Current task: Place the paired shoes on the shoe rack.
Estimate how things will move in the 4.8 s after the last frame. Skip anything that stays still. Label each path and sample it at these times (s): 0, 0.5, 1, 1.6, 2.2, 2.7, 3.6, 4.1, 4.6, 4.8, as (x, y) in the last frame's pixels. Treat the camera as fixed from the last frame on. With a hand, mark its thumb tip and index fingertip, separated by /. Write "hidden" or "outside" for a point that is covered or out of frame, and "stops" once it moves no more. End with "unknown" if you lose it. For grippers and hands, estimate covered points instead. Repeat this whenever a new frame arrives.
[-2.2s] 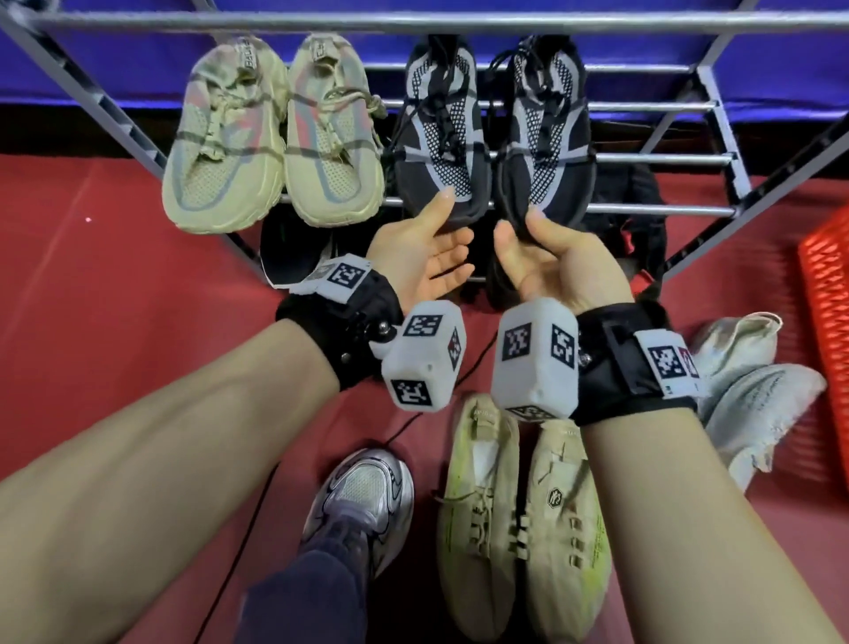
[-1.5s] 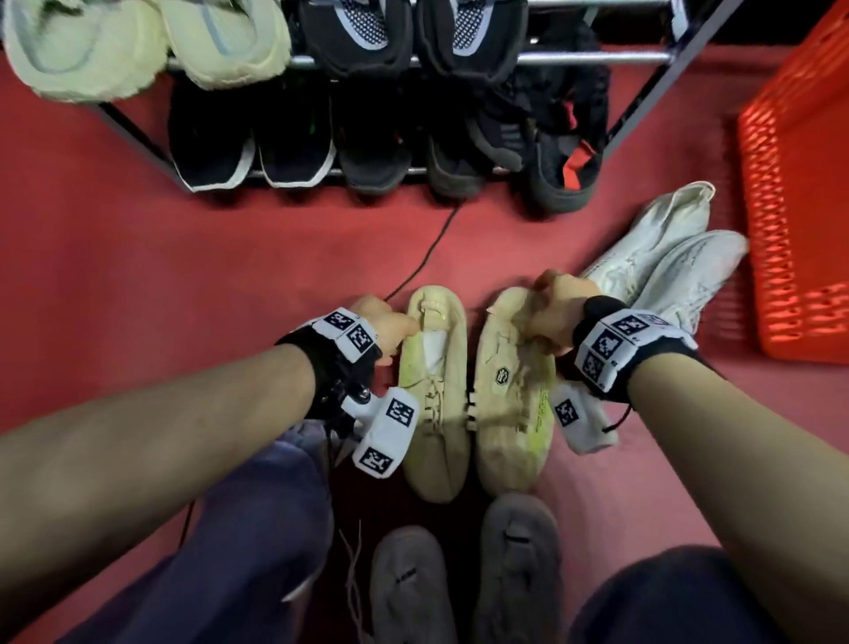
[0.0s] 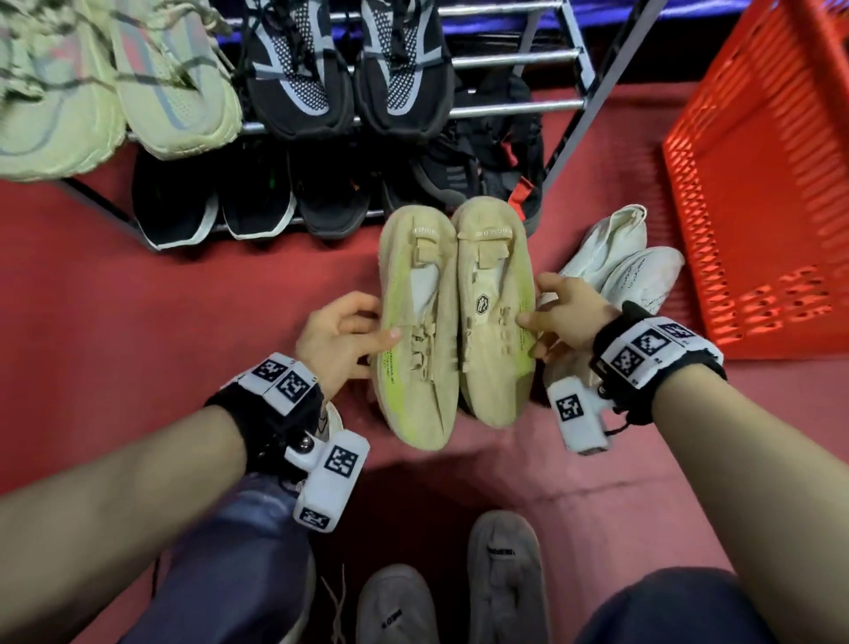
beige sneaker with lime stripe: (418, 325) (498, 126) (499, 45) (509, 28) outside stops
beige sneaker with lime stripe and round logo: (495, 312) (567, 163) (558, 91) (552, 79) (550, 60) stops
white knit sneaker: (397, 608) (397, 608) (397, 608) (397, 608) (397, 608) outside (396, 445) (401, 438) (410, 332) (431, 232)
white knit sneaker: (507, 579) (507, 579) (507, 579) (507, 579) (507, 579) outside (485, 476) (487, 466) (679, 384) hidden
left hand: (399, 331)/(392, 312) (458, 137)/(437, 138) (446, 48)/(423, 58) (471, 178)/(476, 197) (487, 280)/(486, 301) (407, 593)/(404, 554) (383, 356)/(366, 362) (398, 445)/(378, 440) (359, 332)/(345, 307) (347, 245)/(326, 230)
right hand: (524, 321)/(523, 309) (589, 159)/(581, 174) (606, 123)/(562, 130) (560, 159)/(539, 138) (509, 226)/(499, 234) (479, 511)/(473, 491) (488, 351)/(497, 360) (514, 439)/(511, 444) (577, 306)/(571, 319) (681, 218)/(654, 223)

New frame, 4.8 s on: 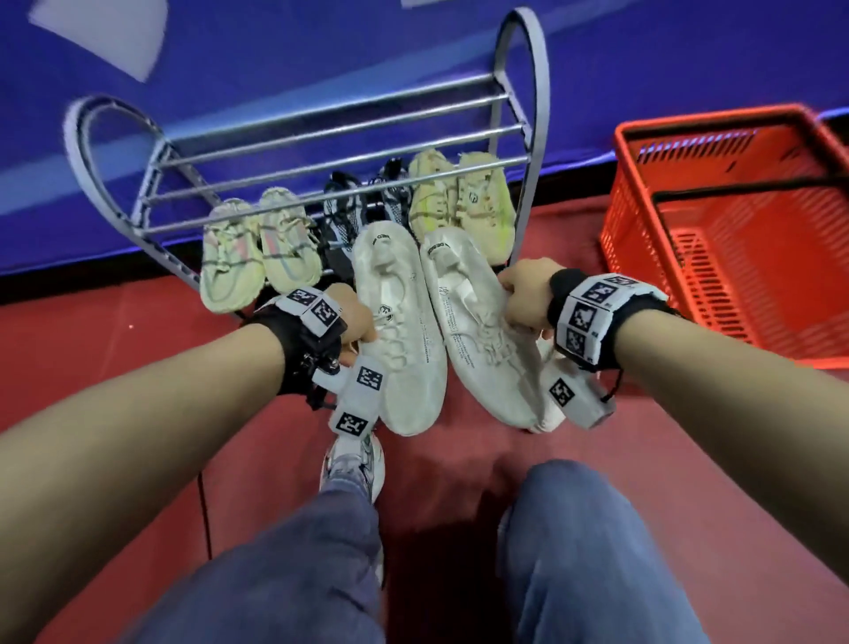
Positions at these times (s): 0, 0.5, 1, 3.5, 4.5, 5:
white knit sneaker: (399, 328) (388, 140) (398, 110) (412, 136) stops
white knit sneaker: (482, 328) (479, 151) (483, 109) (503, 123) stops
white sneaker with heel tab: (563, 319) (563, 319) (563, 319) hidden (187, 156) (183, 173)
white sneaker with green tag: (501, 378) (501, 378) (501, 378) (328, 364) (254, 139) (253, 158)
left hand: (373, 332)/(365, 325) (343, 122)/(341, 134) (384, 102)/(384, 101) unknown
right hand: (517, 310)/(508, 312) (526, 107)/(524, 120) (516, 81)/(501, 97) (289, 337)/(323, 330) (198, 189)/(214, 182) (224, 192)/(232, 159)

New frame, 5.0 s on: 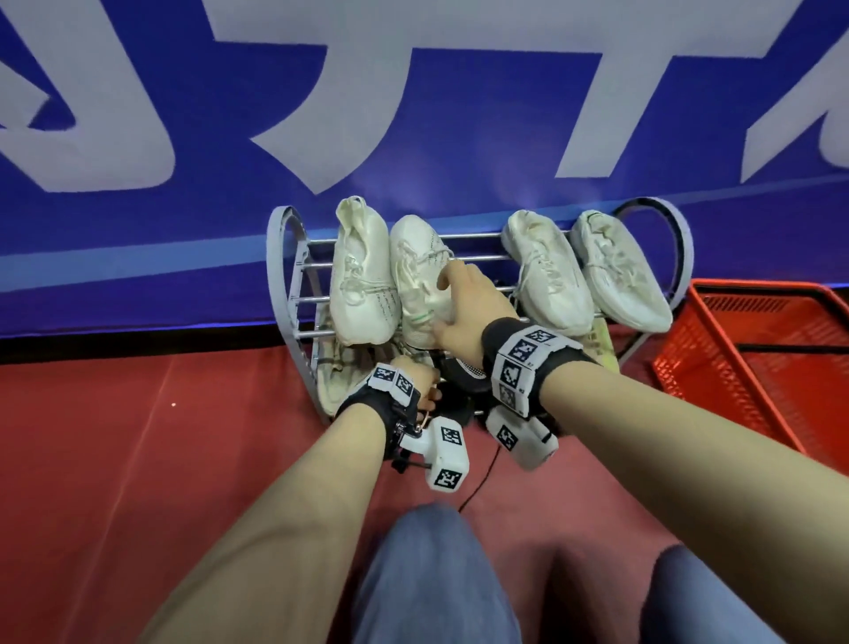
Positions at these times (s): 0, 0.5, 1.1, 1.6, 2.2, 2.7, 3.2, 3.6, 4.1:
white sneaker with green tag: (422, 281) (410, 303) (410, 303) (410, 303) hidden hidden hidden hidden hidden
dark shoe with orange ticks: hidden hidden (510, 405) (510, 405) (506, 429) (503, 528) (510, 532) (477, 512) (499, 493)
black sneaker with red heel stripe: hidden hidden (532, 395) (532, 395) (529, 419) (532, 521) (549, 514) (546, 513) (555, 516)
left hand: (434, 376)/(437, 383) (513, 420)/(514, 427) (481, 502)/(485, 505) (513, 421)/(508, 438) (514, 449)/(513, 453) (500, 590)/(491, 614) (495, 542)/(490, 546) (457, 528)/(453, 527) (542, 552)/(546, 542)
right hand: (435, 323)/(441, 293) (531, 417)/(528, 419) (574, 470)/(580, 475) (589, 415)/(592, 429) (535, 446)/(533, 448) (562, 586)/(561, 593) (597, 561)/(581, 554) (570, 549)/(589, 563) (576, 417)/(581, 440)

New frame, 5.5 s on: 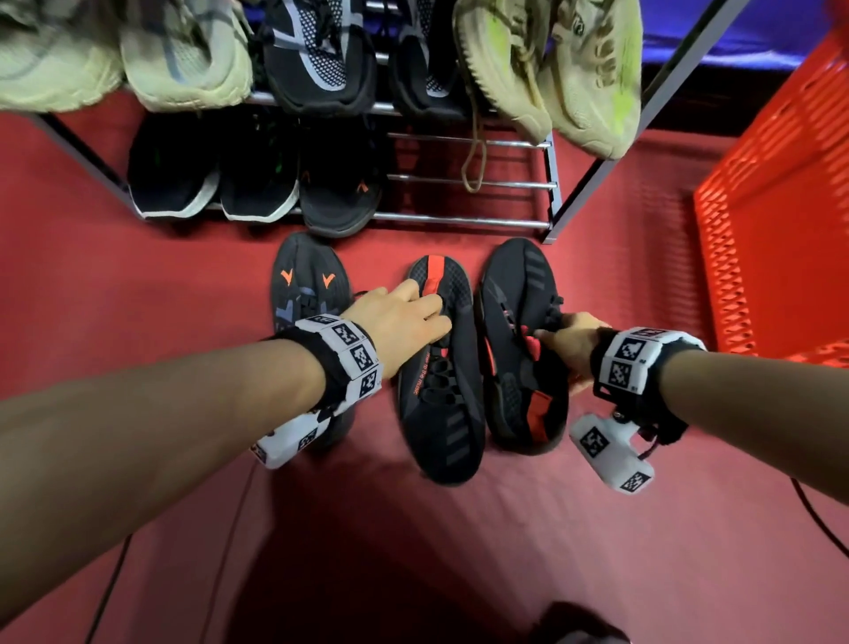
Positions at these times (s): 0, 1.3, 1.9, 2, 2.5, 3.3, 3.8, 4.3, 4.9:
black sneaker with red heel stripe: (440, 369) (440, 418) (440, 418) (442, 391) (440, 378) (439, 385) (520, 400) (536, 429) (531, 399)
black sneaker with red heel stripe: (524, 345) (505, 363) (504, 436) (528, 417) (517, 379) (524, 355) (534, 310) (476, 348) (463, 354)
left hand: (397, 345)/(435, 329) (424, 352)/(421, 324) (428, 310)/(425, 308) (425, 320)/(408, 318) (401, 374)/(403, 352) (452, 315)/(489, 321) (484, 346)/(472, 332) (502, 424)/(460, 409) (488, 403)/(445, 404)
right hand: (531, 336)/(536, 346) (532, 364)/(547, 413) (529, 403)/(533, 407) (550, 390)/(548, 398) (541, 366)/(546, 379) (462, 407)/(486, 394) (572, 349)/(551, 329) (552, 352)/(555, 324) (549, 408)/(547, 426)

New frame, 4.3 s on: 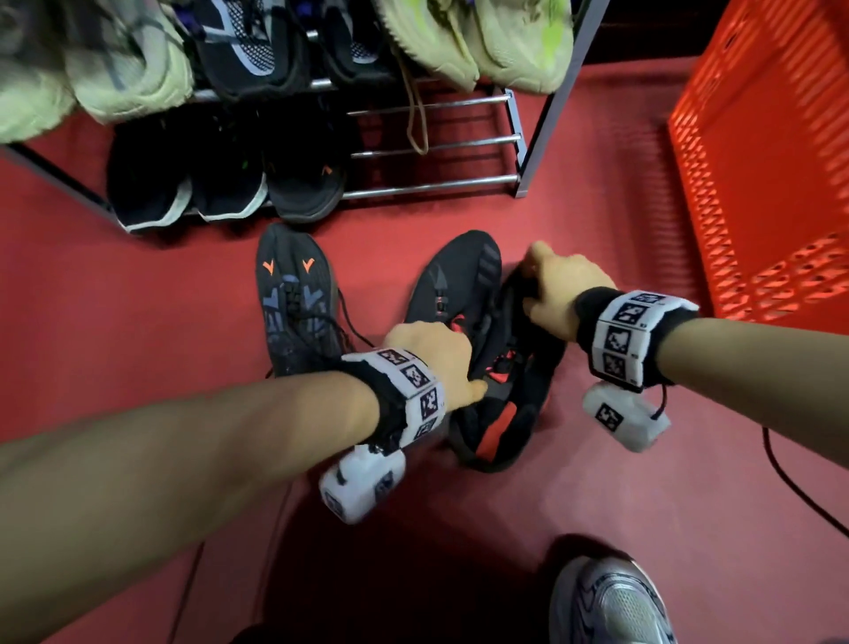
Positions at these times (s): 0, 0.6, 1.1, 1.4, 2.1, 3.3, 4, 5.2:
dark shoe with orange ticks: (300, 312) (300, 312) (300, 312) (300, 312) (300, 312) (300, 312) (300, 312) (232, 349)
dark shoe with orange ticks: (308, 162) (308, 162) (308, 162) (308, 162) (308, 162) (284, 165) (312, 210) (176, 228)
black sneaker with red heel stripe: (511, 372) (507, 346) (481, 200) (479, 201) (482, 179) (485, 147) stops
black sneaker with red heel stripe: (448, 305) (428, 308) (400, 173) (406, 181) (405, 179) (402, 156) stops
left hand: (486, 376)/(443, 366) (467, 356)/(424, 362) (437, 209)/(407, 224) (416, 219)/(429, 205) (397, 225)/(373, 208) (236, 268)/(232, 271) (146, 133)/(188, 168) (114, 261)/(148, 268)
right hand: (529, 301)/(530, 273) (532, 355)/(534, 373) (507, 192)/(508, 224) (501, 264)/(507, 236) (492, 235)/(507, 242) (282, 201)/(283, 234) (360, 272)/(350, 263) (290, 348)/(305, 365)

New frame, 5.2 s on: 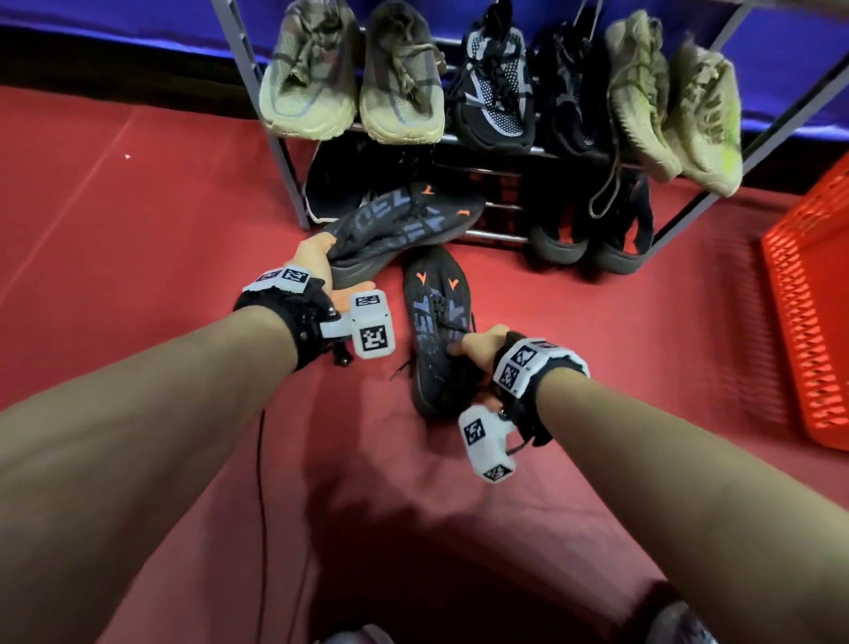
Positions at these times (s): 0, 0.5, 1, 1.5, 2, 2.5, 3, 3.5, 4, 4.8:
dark shoe with orange ticks: (440, 332) (465, 337) (483, 245) (472, 248) (497, 232) (492, 220) (472, 222) stops
dark shoe with orange ticks: (401, 228) (434, 243) (423, 208) (425, 220) (425, 209) (426, 200) (424, 207) stops
black sneaker with white sole and green marks: (334, 179) (334, 179) (334, 179) (334, 179) (334, 179) (334, 179) (334, 179) (336, 183) (329, 184) (319, 199)
black sneaker with white sole and green marks: (391, 166) (391, 166) (391, 166) (391, 166) (391, 166) (391, 166) (391, 166) (397, 193) (385, 185) (366, 200)
left hand: (341, 243)/(362, 254) (396, 251)/(393, 264) (432, 217)/(415, 241) (425, 237)/(427, 259) (437, 222)/(422, 249) (445, 203)/(430, 239) (339, 197)/(339, 215) (367, 215)/(371, 226) (353, 208)/(365, 217) (370, 214)/(365, 236)
right hand: (447, 348)/(457, 364) (489, 354)/(491, 351) (513, 258)/(521, 268) (489, 274)/(484, 291) (514, 244)/(507, 263) (524, 220)/(496, 242) (399, 234)/(388, 258) (396, 237)/(388, 241) (373, 230)/(384, 225) (356, 247)/(362, 279)

